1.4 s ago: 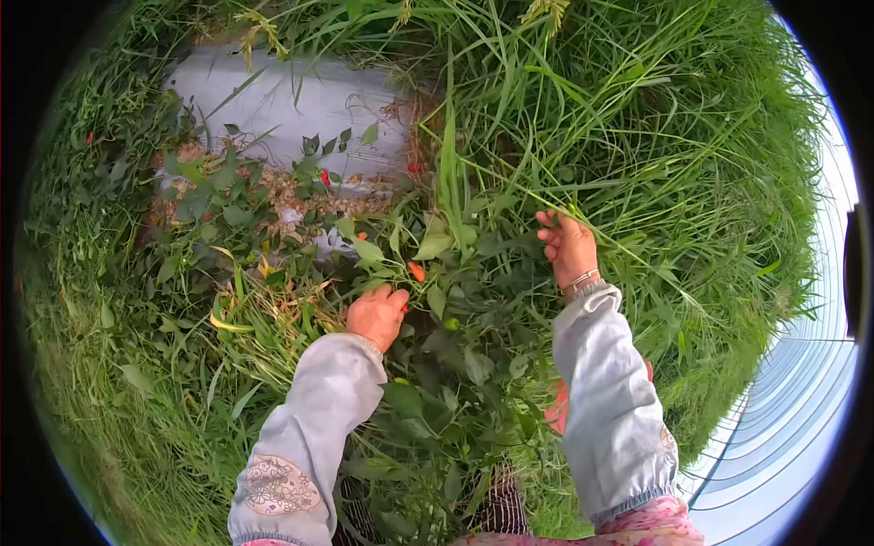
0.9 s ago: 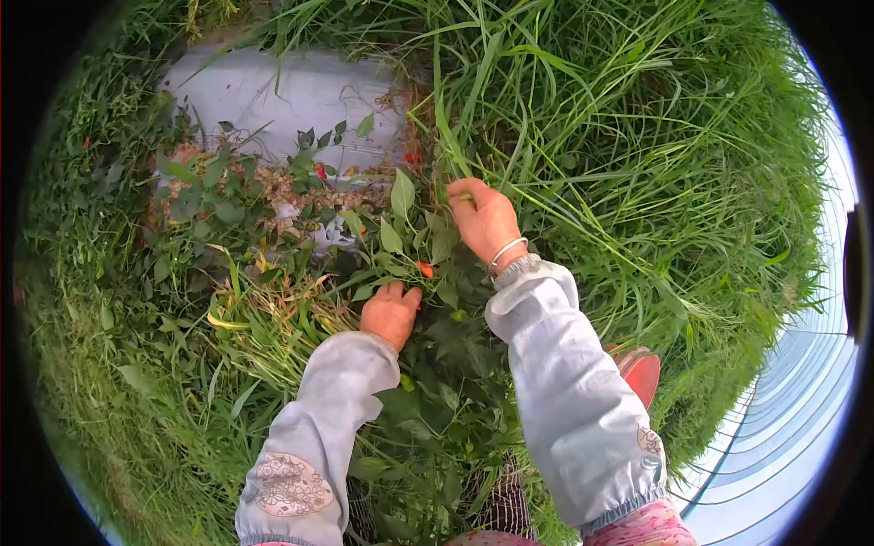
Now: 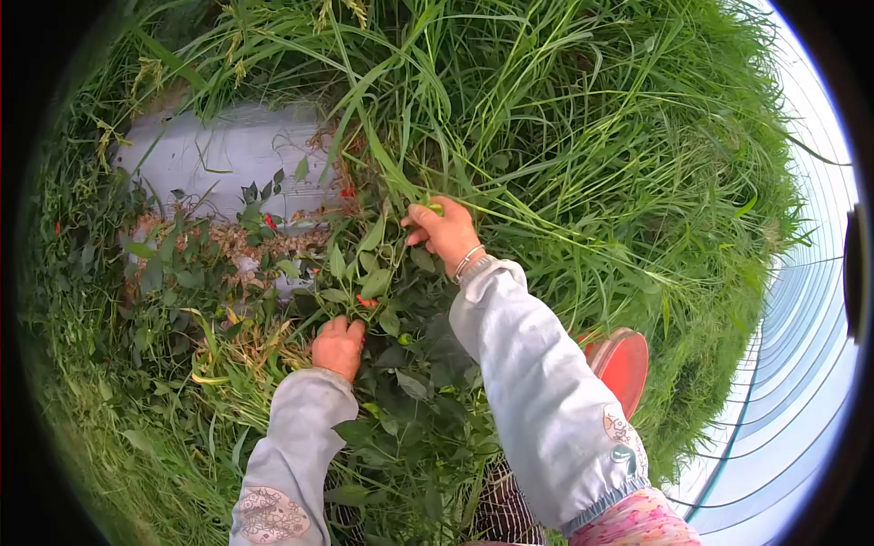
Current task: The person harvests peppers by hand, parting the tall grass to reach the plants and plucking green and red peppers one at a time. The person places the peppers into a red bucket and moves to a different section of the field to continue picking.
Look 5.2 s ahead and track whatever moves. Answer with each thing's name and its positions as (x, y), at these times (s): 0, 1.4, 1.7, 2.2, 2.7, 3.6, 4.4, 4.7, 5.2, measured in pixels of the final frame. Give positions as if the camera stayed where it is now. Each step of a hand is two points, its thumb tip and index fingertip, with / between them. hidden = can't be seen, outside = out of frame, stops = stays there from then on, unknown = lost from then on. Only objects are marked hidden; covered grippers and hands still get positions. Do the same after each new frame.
red plastic bucket: (615, 374) (596, 387) (598, 377) (624, 386) (655, 385) (472, 188) hidden hidden hidden
left hand: (355, 345)/(357, 330) (608, 406)/(599, 400) (511, 445)/(501, 440) (312, 524)/(309, 510) (142, 510)/(144, 508) unknown
right hand: (420, 204)/(421, 203) (600, 435)/(591, 449) (589, 416)/(579, 412) (633, 441)/(625, 435) (665, 487)/(657, 468) (572, 375)/(568, 337) unknown

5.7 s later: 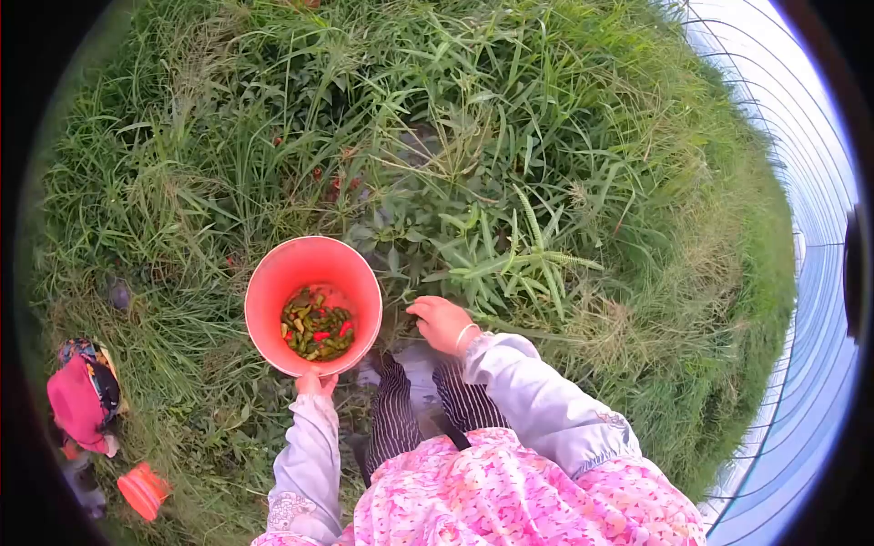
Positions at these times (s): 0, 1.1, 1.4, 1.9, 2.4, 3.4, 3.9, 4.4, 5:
red plastic bucket: (314, 307) (371, 215) (388, 144) (344, 163) (374, 171) stops
left hand: (319, 367)/(318, 360) (354, 290)/(342, 275) (358, 196)/(353, 186) (312, 199)/(312, 195) (344, 194)/(343, 193) (520, 220)/(525, 214) (454, 209)/(466, 185) (491, 194)/(473, 181) (507, 211)/(493, 205)
right hand: (423, 322)/(411, 309) (550, 358)/(550, 363) (555, 363)/(556, 368) (550, 312)/(553, 302) (502, 216)/(503, 209) (502, 228)/(497, 222) (548, 303)/(557, 288) (547, 226)/(546, 219) (535, 225)/(533, 229)

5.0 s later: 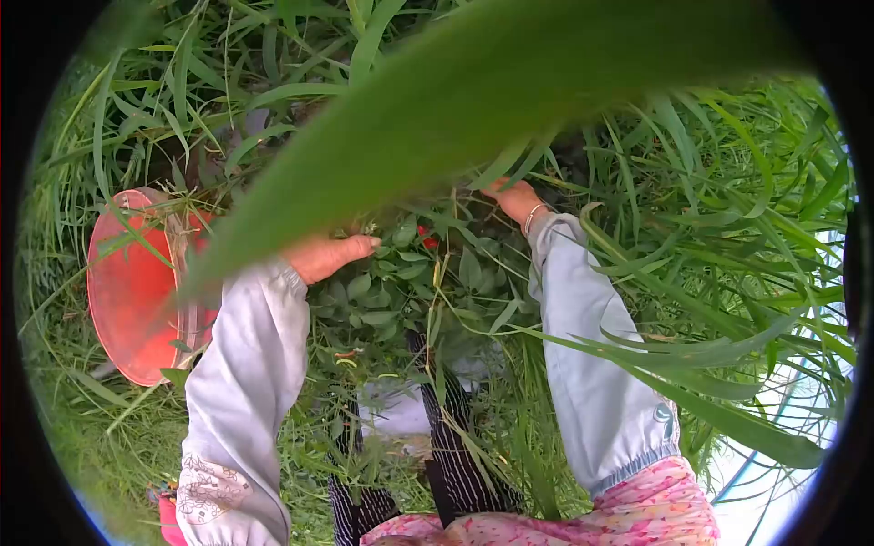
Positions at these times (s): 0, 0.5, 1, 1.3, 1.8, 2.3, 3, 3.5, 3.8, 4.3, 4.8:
left hand: (373, 255)/(349, 228) (461, 305)/(466, 271) (448, 235)/(424, 209) (535, 273)/(509, 235) (484, 234)/(468, 206) (444, 268)/(440, 256) (386, 322)/(395, 314) (341, 354)/(345, 340) (367, 350)/(370, 336) (427, 382)/(450, 364) (452, 427)/(458, 413)
right hand: (480, 188)/(483, 186) (419, 170)/(433, 162) (492, 177)/(489, 180) (488, 188)/(480, 181) (562, 233)/(551, 210) (600, 221)/(604, 191) (575, 283)/(553, 262) (571, 302)/(554, 286) (500, 351)/(486, 334) (458, 379)/(452, 394) (447, 398)/(443, 402)

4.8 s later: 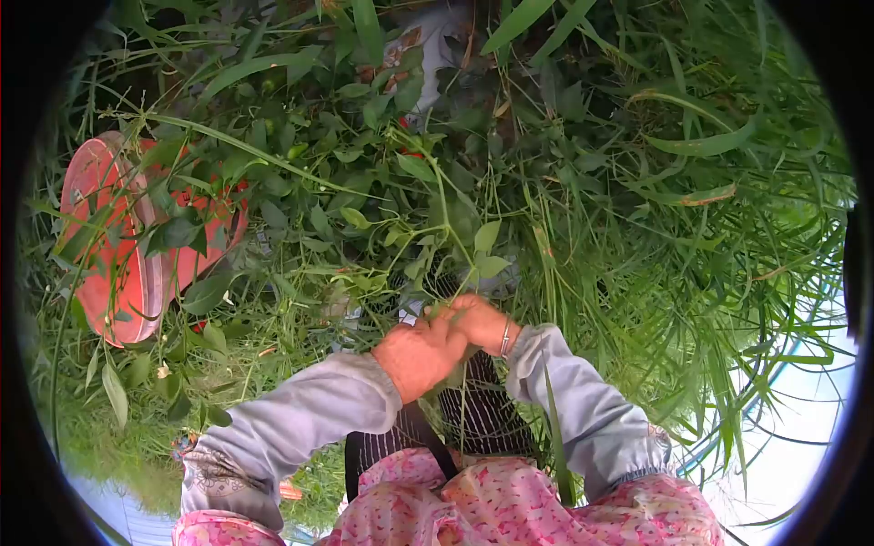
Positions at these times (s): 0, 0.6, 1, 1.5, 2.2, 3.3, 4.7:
handful of mostly red peppers: hidden hidden hidden hidden (401, 164) (402, 216) hidden
left hand: (436, 354)/(443, 338) (420, 382)/(422, 363) (447, 215)/(473, 188) (397, 152)/(392, 134) (375, 206)/(379, 188) (341, 250)/(356, 222) (374, 265)/(383, 259)
right hand: (434, 318)/(430, 322) (405, 330)/(413, 333) (401, 337)/(403, 340) (396, 348)/(390, 346) (388, 356)/(395, 353) (381, 213)/(393, 208) (445, 244)/(432, 230)

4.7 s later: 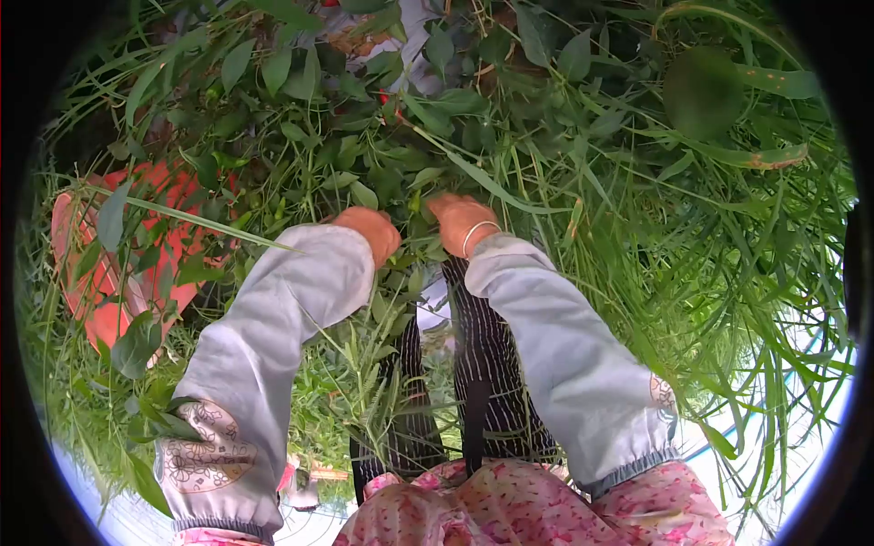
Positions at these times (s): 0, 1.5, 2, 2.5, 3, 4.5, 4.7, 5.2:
handful of mostly red peppers: hidden (406, 162) (402, 172) (425, 182) hidden (433, 236) (446, 256) (463, 288)
left hand: (369, 262)/(380, 253) (353, 249)/(362, 244) (357, 260)/(366, 243) (363, 260)/(377, 252) (370, 264)/(382, 257) (375, 262)/(380, 253) (376, 259)/(380, 251) (279, 110)/(290, 57)
right hand: (448, 227)/(431, 213) (394, 131)/(392, 131) (390, 153)/(392, 151) (412, 187)/(423, 182) (401, 197)/(411, 199) (422, 209)/(425, 210) (444, 234)/(438, 234) (460, 272)/(450, 258)

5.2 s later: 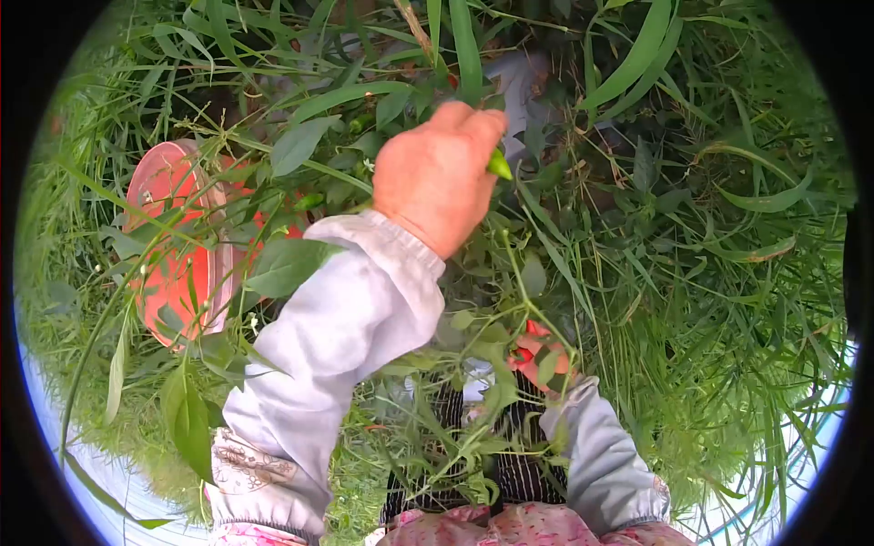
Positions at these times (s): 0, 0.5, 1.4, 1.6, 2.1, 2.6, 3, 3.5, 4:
handful of mostly red peppers: (524, 351) (607, 289) (436, 227) (443, 231) (362, 275) hidden hidden hidden hidden
handful of green peppers: (498, 165) (411, 234) (324, 241) (331, 256) (348, 293) (362, 329) (362, 276) (361, 282) (361, 288)
left hand: (462, 175)/(483, 139) (411, 266)/(404, 248) (336, 245)/(334, 237) (352, 234)/(349, 230) (359, 279)/(357, 278) (375, 318)/(375, 318) (365, 284)/(359, 267) (443, 328)/(440, 312) (372, 299)/(371, 289)
right hand: (526, 337)/(517, 325) (610, 266)/(593, 249) (427, 244)/(422, 226) (425, 248)/(420, 229) (368, 285)/(361, 258) (409, 281)/(395, 262) (417, 285)/(404, 263) (414, 289)/(390, 265) (429, 287)/(410, 272)

